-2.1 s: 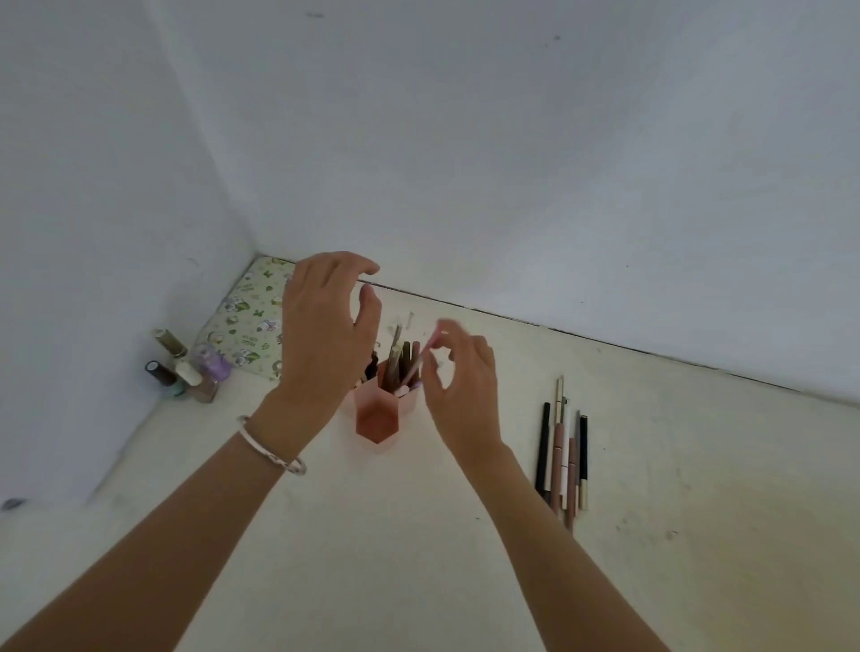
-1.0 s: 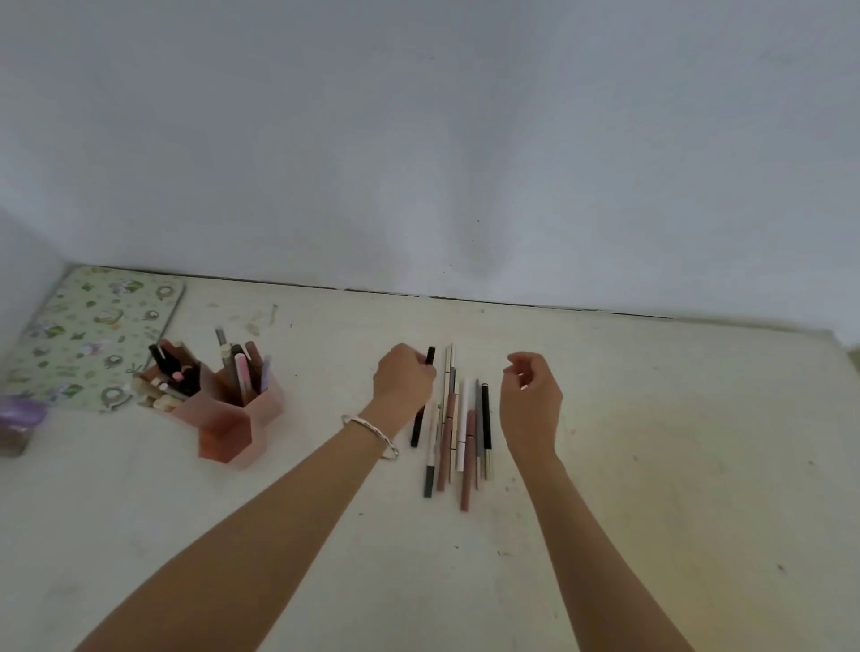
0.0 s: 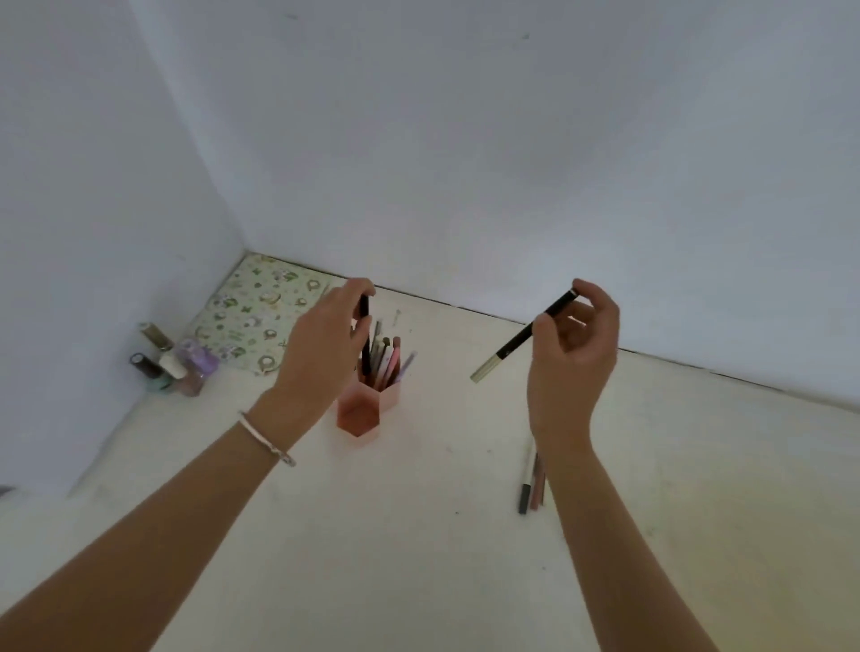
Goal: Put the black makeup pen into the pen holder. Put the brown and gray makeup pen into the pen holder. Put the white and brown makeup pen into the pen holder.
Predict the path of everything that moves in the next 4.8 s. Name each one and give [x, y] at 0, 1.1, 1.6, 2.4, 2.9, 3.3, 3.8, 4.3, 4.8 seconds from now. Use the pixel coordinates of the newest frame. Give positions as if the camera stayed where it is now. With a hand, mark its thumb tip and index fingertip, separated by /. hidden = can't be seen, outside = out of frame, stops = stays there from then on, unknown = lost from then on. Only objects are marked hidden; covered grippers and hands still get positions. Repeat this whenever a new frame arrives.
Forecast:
light brown makeup pen: [538, 466] [538, 466] [527, 429] [364, 319] hidden hidden hidden hidden hidden
gray makeup pen: [568, 461] [568, 461] [568, 461] [538, 350] [405, 352] hidden hidden hidden hidden
white makeup pen with dark cap: [529, 469] [529, 469] [529, 469] [529, 469] [529, 469] [529, 469] [529, 469] [550, 362] [370, 306]
reddish brown makeup pen: [570, 490] [570, 490] [570, 490] [570, 490] [570, 490] [570, 490] [570, 490] [589, 497] [534, 345]
left hand: [365, 319]/[370, 298] [533, 431]/[518, 424] [538, 421]/[529, 424] [362, 294]/[361, 261] [324, 278]/[329, 261] [402, 308]/[415, 286] [520, 461]/[516, 440] [524, 362]/[535, 289] [362, 318]/[371, 267]
right hand: [547, 322]/[572, 285] [635, 406]/[629, 374] [613, 443]/[609, 423] [576, 316]/[582, 292] [431, 345]/[434, 327] [486, 362]/[483, 322] [654, 440]/[646, 413] [586, 477]/[589, 435] [524, 348]/[568, 299]

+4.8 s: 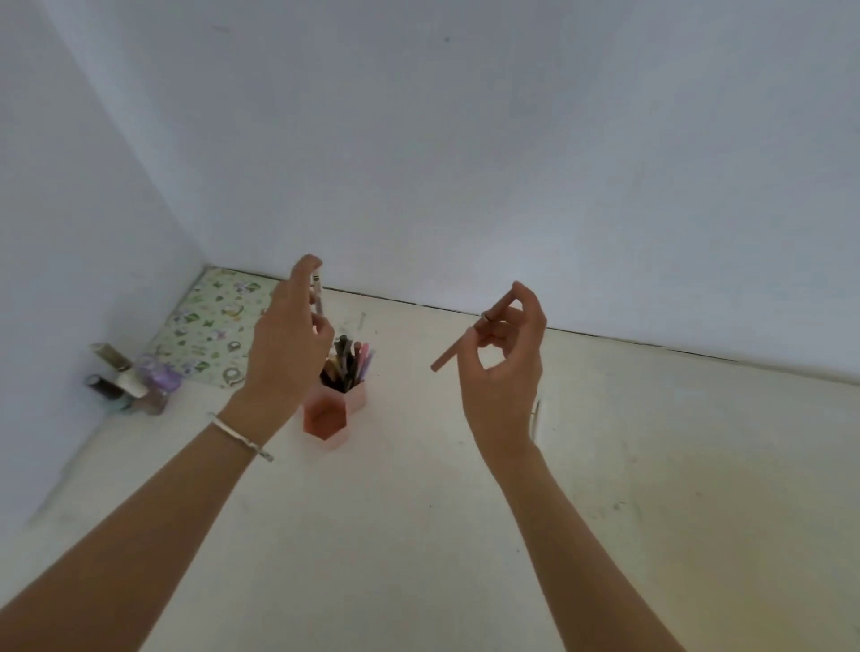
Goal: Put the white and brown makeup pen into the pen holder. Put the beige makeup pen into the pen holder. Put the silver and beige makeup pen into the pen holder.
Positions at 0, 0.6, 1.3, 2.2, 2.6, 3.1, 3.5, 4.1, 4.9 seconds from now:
cream makeup pen with dark rings: [516, 411] [516, 411] [516, 411] [323, 269] hidden hidden hidden hidden hidden
white makeup pen: [534, 443] [534, 443] [534, 443] [519, 362] [435, 338] [360, 348] [351, 376] [351, 376] hidden
silver makeup pen: [522, 414] [522, 414] [522, 414] [522, 414] [522, 414] [522, 414] [522, 414] [530, 400] [290, 269]
slim beige makeup pen: [523, 440] [523, 440] [523, 440] [523, 440] [523, 440] [523, 440] [523, 440] [523, 440] [453, 329]
left hand: [319, 321]/[322, 270] [261, 289]/[273, 257] [513, 411]/[511, 408] [331, 284]/[296, 200] [326, 315]/[314, 333] [251, 263]/[266, 260] [425, 330]/[437, 319] [522, 405]/[519, 398] [314, 284]/[251, 197]
right hand: [473, 337]/[508, 285] [356, 365]/[354, 346] [603, 405]/[594, 382] [530, 350]/[547, 318] [445, 328]/[465, 293] [352, 346]/[347, 325] [486, 346]/[497, 310] [600, 421]/[605, 391] [472, 318]/[502, 278]

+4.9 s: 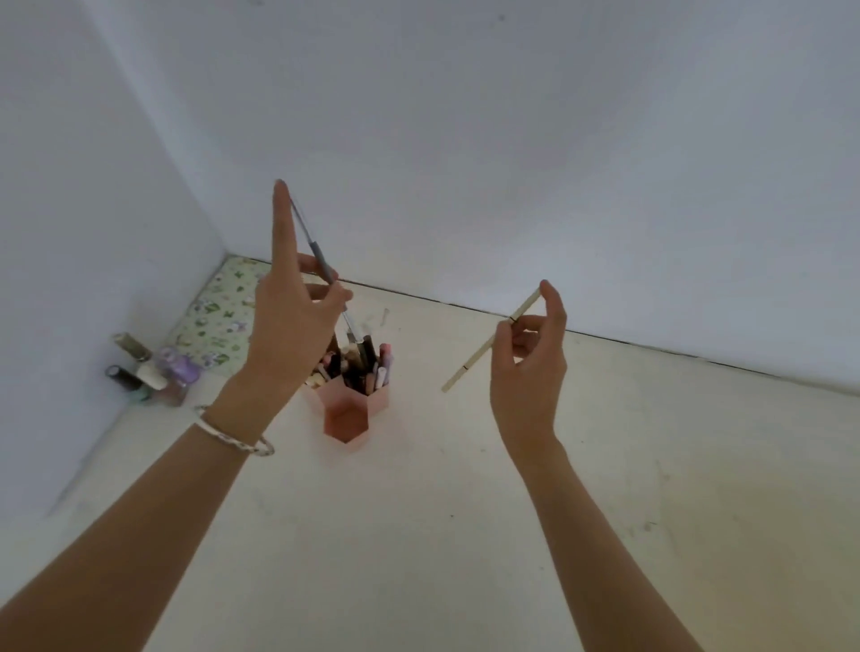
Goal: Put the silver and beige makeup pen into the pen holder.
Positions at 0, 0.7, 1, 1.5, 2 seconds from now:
pink hexagonal pen holder: [347, 406] [347, 406] [347, 406] [335, 363] [333, 299]
slim beige makeup pen: [493, 339] [380, 308] hidden hidden hidden
left hand: [343, 282]/[282, 187] [283, 258]/[301, 253] [267, 300]/[280, 261] [323, 360]/[310, 322] [316, 290]/[309, 252]
right hand: [509, 325]/[545, 284] [417, 301]/[450, 260] [391, 360]/[389, 326] [365, 360]/[371, 345] [363, 302]/[368, 294]

